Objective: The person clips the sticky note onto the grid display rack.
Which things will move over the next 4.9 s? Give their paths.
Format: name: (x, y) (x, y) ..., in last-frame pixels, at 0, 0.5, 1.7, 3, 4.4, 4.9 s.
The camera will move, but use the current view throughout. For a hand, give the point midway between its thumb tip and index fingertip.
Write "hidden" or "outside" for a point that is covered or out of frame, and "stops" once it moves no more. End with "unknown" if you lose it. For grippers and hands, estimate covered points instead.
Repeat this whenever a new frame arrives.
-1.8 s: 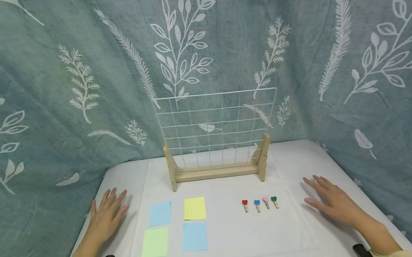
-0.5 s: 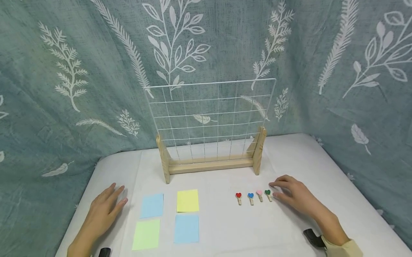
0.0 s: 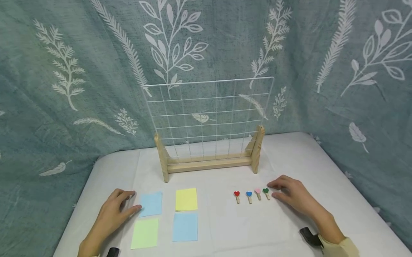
blue sticky note: (151, 204) (151, 204) (149, 200) (151, 197) (168, 180) (175, 175)
green heart clothespin: (267, 193) (267, 193) (265, 191) (264, 190) (226, 179) (216, 172)
left hand: (146, 197) (149, 202) (152, 198) (148, 189) (164, 174) (170, 168)
right hand: (272, 187) (269, 188) (268, 188) (267, 186) (231, 176) (220, 170)

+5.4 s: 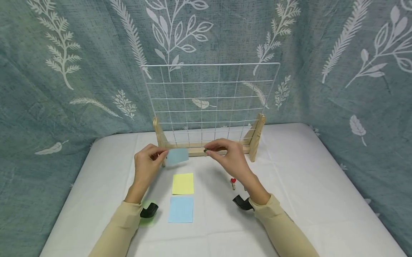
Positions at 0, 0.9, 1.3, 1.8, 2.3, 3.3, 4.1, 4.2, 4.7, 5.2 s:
blue sticky note: (178, 156) (184, 148) (184, 146) (185, 144) stops
green heart clothespin: (205, 151) (193, 136) (190, 135) (187, 134) (186, 134) stops
left hand: (174, 150) (179, 142) (180, 141) (180, 138) (179, 136) (178, 135) stops
right hand: (211, 149) (199, 135) (196, 134) (193, 132) (192, 131) (191, 131) (190, 131) (190, 131) (192, 129) (193, 129)

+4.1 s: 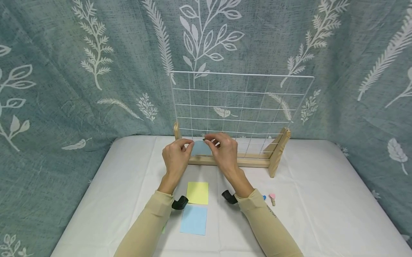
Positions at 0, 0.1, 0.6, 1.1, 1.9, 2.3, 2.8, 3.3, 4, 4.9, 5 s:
left hand: (198, 141) (198, 142) (198, 141) (196, 140) (193, 143) (192, 147) (192, 154) (193, 159) (190, 168) (199, 179) (200, 181)
right hand: (210, 138) (210, 138) (212, 137) (214, 137) (221, 144) (230, 151) (243, 160) (255, 168) (272, 180) (276, 192) (276, 193)

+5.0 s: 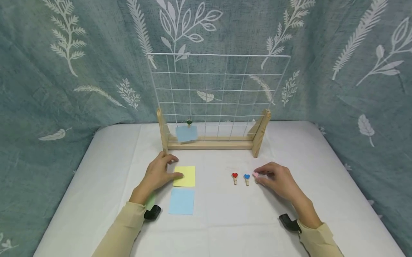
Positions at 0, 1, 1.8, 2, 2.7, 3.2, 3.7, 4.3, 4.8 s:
yellow sticky note: (185, 176) (185, 176) (185, 176) (185, 176) (191, 168) (197, 165) (205, 158) (212, 152) (214, 147)
pink heart clothespin: (256, 176) (256, 177) (255, 178) (255, 178) (250, 170) (246, 168) (239, 162) (233, 156) (232, 148)
left hand: (186, 167) (186, 172) (184, 166) (183, 165) (189, 158) (195, 156) (203, 151) (209, 144) (212, 140)
right hand: (259, 173) (258, 174) (259, 173) (259, 172) (253, 166) (249, 164) (244, 158) (238, 152) (237, 145)

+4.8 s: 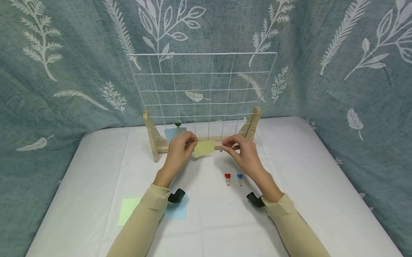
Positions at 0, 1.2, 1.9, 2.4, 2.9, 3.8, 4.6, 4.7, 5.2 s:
yellow sticky note: (204, 148) (208, 137) (208, 135) (208, 135) (208, 134) (208, 133) (210, 144) stops
pink heart clothespin: (221, 148) (216, 131) (214, 127) (212, 126) (211, 125) (212, 124) (206, 133) stops
left hand: (202, 141) (206, 130) (206, 128) (206, 128) (206, 128) (203, 127) (207, 131) stops
right hand: (227, 145) (222, 128) (220, 125) (218, 125) (217, 125) (218, 122) (216, 131) (217, 132) (216, 135)

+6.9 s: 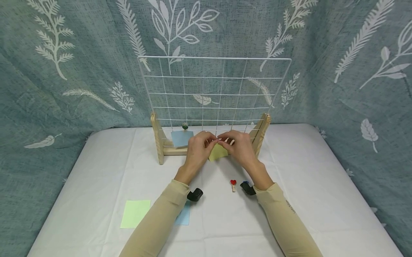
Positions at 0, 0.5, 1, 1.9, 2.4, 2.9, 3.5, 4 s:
yellow sticky note: (218, 151) (218, 148) (216, 144) (214, 140) (215, 139) stops
pink heart clothespin: (218, 141) (221, 139) (222, 136) (223, 132) (221, 130) stops
left hand: (221, 140) (218, 139) (215, 138) (214, 135) stops
right hand: (223, 139) (225, 137) (228, 133) (230, 131) (227, 129) stops

